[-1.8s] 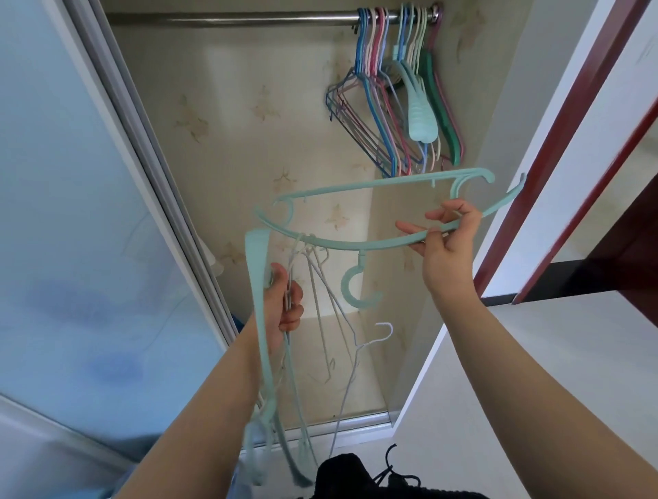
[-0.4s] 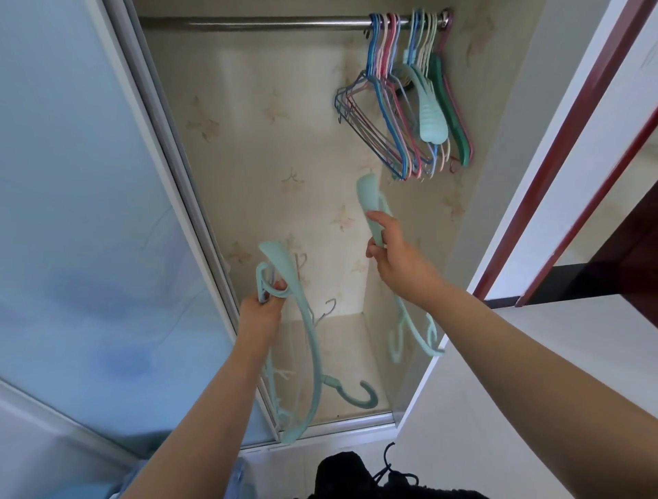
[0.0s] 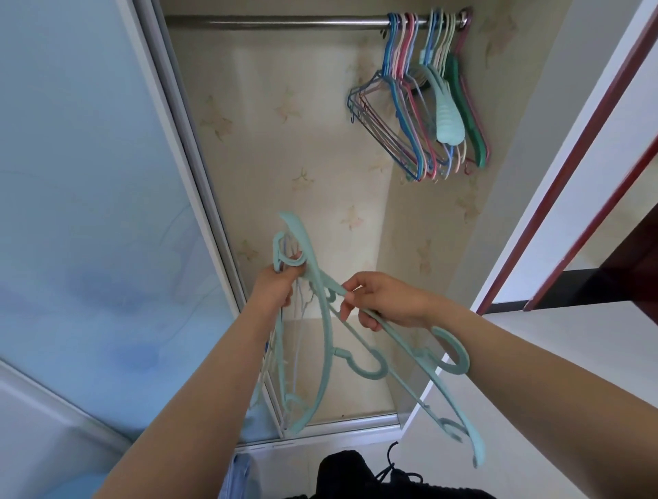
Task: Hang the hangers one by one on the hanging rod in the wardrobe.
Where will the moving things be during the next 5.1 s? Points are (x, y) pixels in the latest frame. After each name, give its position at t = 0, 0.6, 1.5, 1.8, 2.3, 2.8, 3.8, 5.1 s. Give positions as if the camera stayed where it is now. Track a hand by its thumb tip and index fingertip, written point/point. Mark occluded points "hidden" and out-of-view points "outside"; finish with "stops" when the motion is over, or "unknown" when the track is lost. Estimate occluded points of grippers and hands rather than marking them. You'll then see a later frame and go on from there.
mint plastic hanger: (396, 355) (408, 322) (331, 147) (334, 73) (359, 73) (356, 59) stops
mint plastic hanger: (306, 329) (308, 325) (309, 262) (317, 222) (312, 191) (317, 166) (359, 67) (378, 89)
cream wire hanger: hidden hidden (288, 303) (297, 260) (301, 231) (315, 214) (292, 252) (306, 243)
pale blue wire hanger: hidden hidden hidden (316, 281) (314, 236) (337, 229) (302, 265) (322, 237)
beige wire hanger: hidden hidden (280, 302) (284, 259) (286, 229) (301, 222) (278, 247) (296, 238)
left hand: (303, 259)/(293, 273) (305, 262)/(302, 268) (287, 204)/(293, 214) (295, 170)/(296, 170) (278, 132)/(290, 142) (276, 125)/(278, 130) (282, 180)/(294, 176) (333, 162)/(343, 157)
right hand: (343, 295)/(344, 298) (393, 264)/(363, 303) (393, 186)/(382, 161) (387, 96)/(378, 78) (399, 93)/(404, 81) (369, 202)/(370, 218) (401, 100)/(393, 72) (319, 150)/(325, 158)

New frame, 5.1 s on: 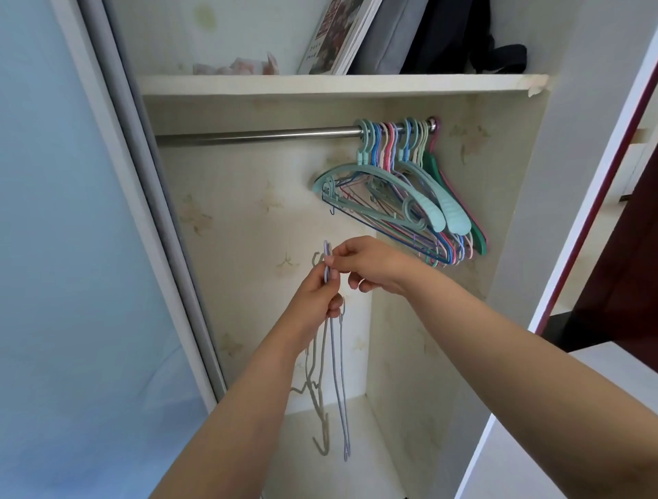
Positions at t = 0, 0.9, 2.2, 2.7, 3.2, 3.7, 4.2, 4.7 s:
cream wire hanger: (319, 365) (324, 344) (356, 326) (412, 405) (356, 431) (322, 321) (349, 209) (367, 214)
pale blue wire hanger: (337, 355) (319, 376) (315, 331) (332, 300) (341, 379) (328, 393) (311, 376) (339, 326)
beige wire hanger: (306, 360) (288, 386) (281, 376) (277, 323) (316, 393) (282, 398) (270, 344) (291, 356)
left hand: (339, 268)/(349, 263) (281, 281)/(288, 281) (217, 291)/(224, 289) (353, 296)/(354, 288) (272, 283)/(294, 297) (242, 333)/(227, 334) (287, 287)/(301, 286) (266, 259)/(280, 263)
right hand: (324, 258)/(330, 265) (357, 261)/(360, 286) (393, 342)/(397, 361) (384, 304)/(380, 329) (425, 292)/(401, 338) (399, 328)/(399, 360) (387, 209)/(394, 221) (409, 229)/(427, 213)

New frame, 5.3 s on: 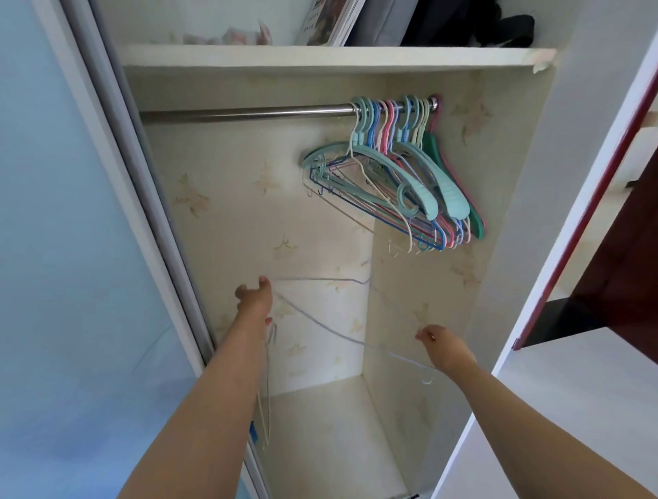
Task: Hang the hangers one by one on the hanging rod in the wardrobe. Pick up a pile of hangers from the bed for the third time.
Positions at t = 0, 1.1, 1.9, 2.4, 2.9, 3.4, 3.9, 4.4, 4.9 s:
pale blue wire hanger: (355, 314) (358, 179) (349, 189) (349, 189) (349, 189) (349, 189) hidden hidden hidden
beige wire hanger: (264, 376) (271, 253) (285, 292) (306, 242) (324, 199) (339, 201) hidden hidden hidden
left hand: (254, 270)/(248, 286) (229, 257)/(245, 251) (327, 297)/(336, 273) (298, 302)/(311, 301) (291, 259)/(297, 261) (321, 274)/(327, 277) (568, 484)/outside unknown
right hand: (419, 331)/(416, 343) (391, 227)/(392, 199) (297, 280)/(293, 283) (346, 238)/(332, 225) (344, 192)/(331, 174) (364, 208)/(360, 195) outside unknown

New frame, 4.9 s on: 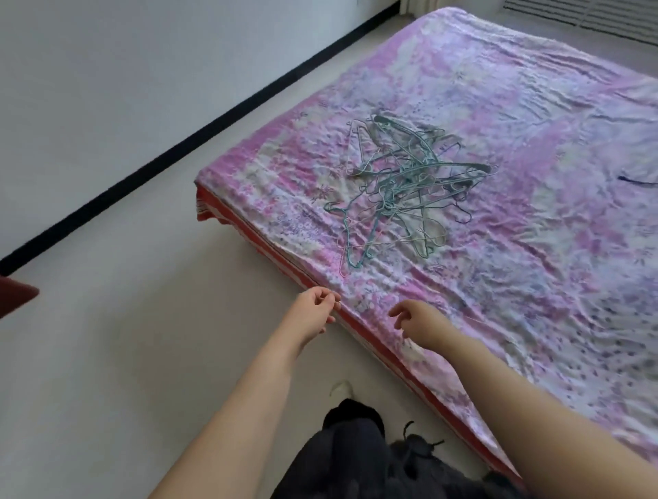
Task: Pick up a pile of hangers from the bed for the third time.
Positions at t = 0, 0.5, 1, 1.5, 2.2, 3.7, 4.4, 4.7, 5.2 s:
bunch of assorted hangers: (386, 211) (386, 211) (386, 211) (386, 211) (398, 208) (380, 197) (291, 237) (227, 284) (180, 478)
pale green wire hanger: hidden hidden (424, 204) (424, 204) (422, 205) (413, 202) (340, 266) (289, 285) (300, 403)
purple wire hanger: (437, 204) (437, 204) (437, 204) (437, 204) (454, 195) (445, 158) (336, 160) (241, 195) (106, 353)
tan wire hanger: hidden hidden (385, 244) (385, 244) (385, 242) (362, 264) (289, 321) (249, 362) outside
left hand: (330, 295)/(340, 299) (366, 214)/(369, 219) (379, 194)/(365, 191) (389, 205)/(365, 199) (399, 194)/(385, 211) (385, 191)/(377, 199) (290, 222)/(286, 230) (222, 272)/(233, 272) (161, 469)/(165, 463)
right hand: (409, 319)/(390, 314) (425, 240)/(416, 241) (414, 199)/(432, 198) (417, 197)/(446, 208) (420, 193)/(419, 210) (406, 200)/(407, 201) (341, 202)/(337, 205) (266, 196)/(267, 211) (171, 363)/(200, 378)

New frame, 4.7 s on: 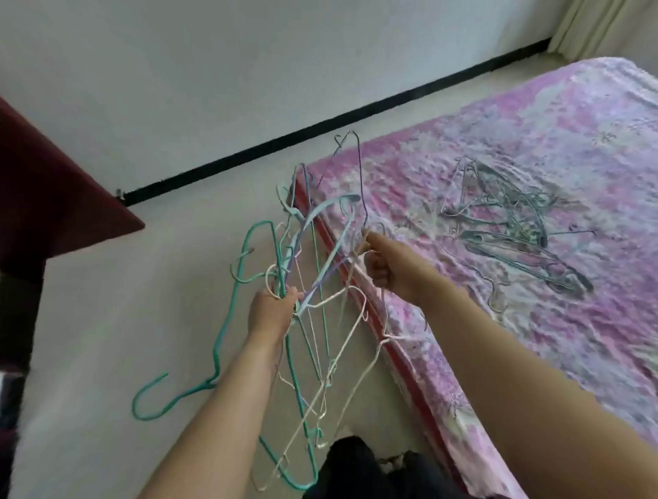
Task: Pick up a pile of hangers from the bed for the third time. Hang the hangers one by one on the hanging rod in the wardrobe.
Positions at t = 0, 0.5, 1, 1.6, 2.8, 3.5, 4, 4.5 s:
bunch of assorted hangers: (298, 309) (208, 473) outside outside hidden hidden hidden hidden
pale green wire hanger: (360, 334) (341, 496) outside outside hidden hidden hidden hidden
purple wire hanger: (334, 221) (180, 355) outside hidden hidden hidden hidden hidden
tan wire hanger: (293, 386) outside outside outside outside hidden hidden hidden
left hand: (295, 291)/(304, 295) (194, 473)/(198, 468) outside unknown
right hand: (362, 235)/(360, 253) (234, 382)/(254, 406) outside outside unknown

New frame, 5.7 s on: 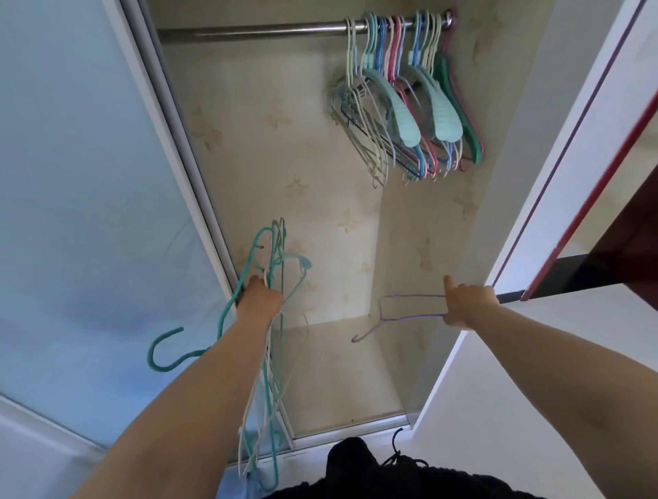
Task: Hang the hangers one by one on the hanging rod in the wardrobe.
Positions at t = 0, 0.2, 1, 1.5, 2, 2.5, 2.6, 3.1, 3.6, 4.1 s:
bunch of assorted hangers: (265, 319) (269, 313) (280, 256) (285, 260) (308, 264) (322, 260) (322, 260) (319, 271) (316, 275) (319, 300)
purple wire hanger: (411, 308) (389, 289) (330, 112) (333, 125) stops
tan wire hanger: (280, 370) (289, 358) (310, 284) (318, 288) (365, 253) (380, 235) (381, 235) (385, 237) (374, 249) (405, 268)
left hand: (269, 299)/(266, 288) (269, 292)/(264, 284) (276, 215)/(275, 216) (277, 216)/(282, 223) (299, 211)/(307, 234) (320, 229)/(324, 234) (306, 206)/(324, 230) (269, 214)/(309, 225) (296, 225)/(308, 237) (312, 259)/(309, 262)
right hand: (447, 314)/(450, 286) (413, 309)/(427, 316) (343, 105)/(340, 136) (350, 186)/(364, 211) (332, 271)/(327, 268) (351, 253)/(339, 241) (355, 255)/(342, 244) (376, 264)/(360, 253) (390, 277)/(381, 273) (425, 250)/(409, 247)

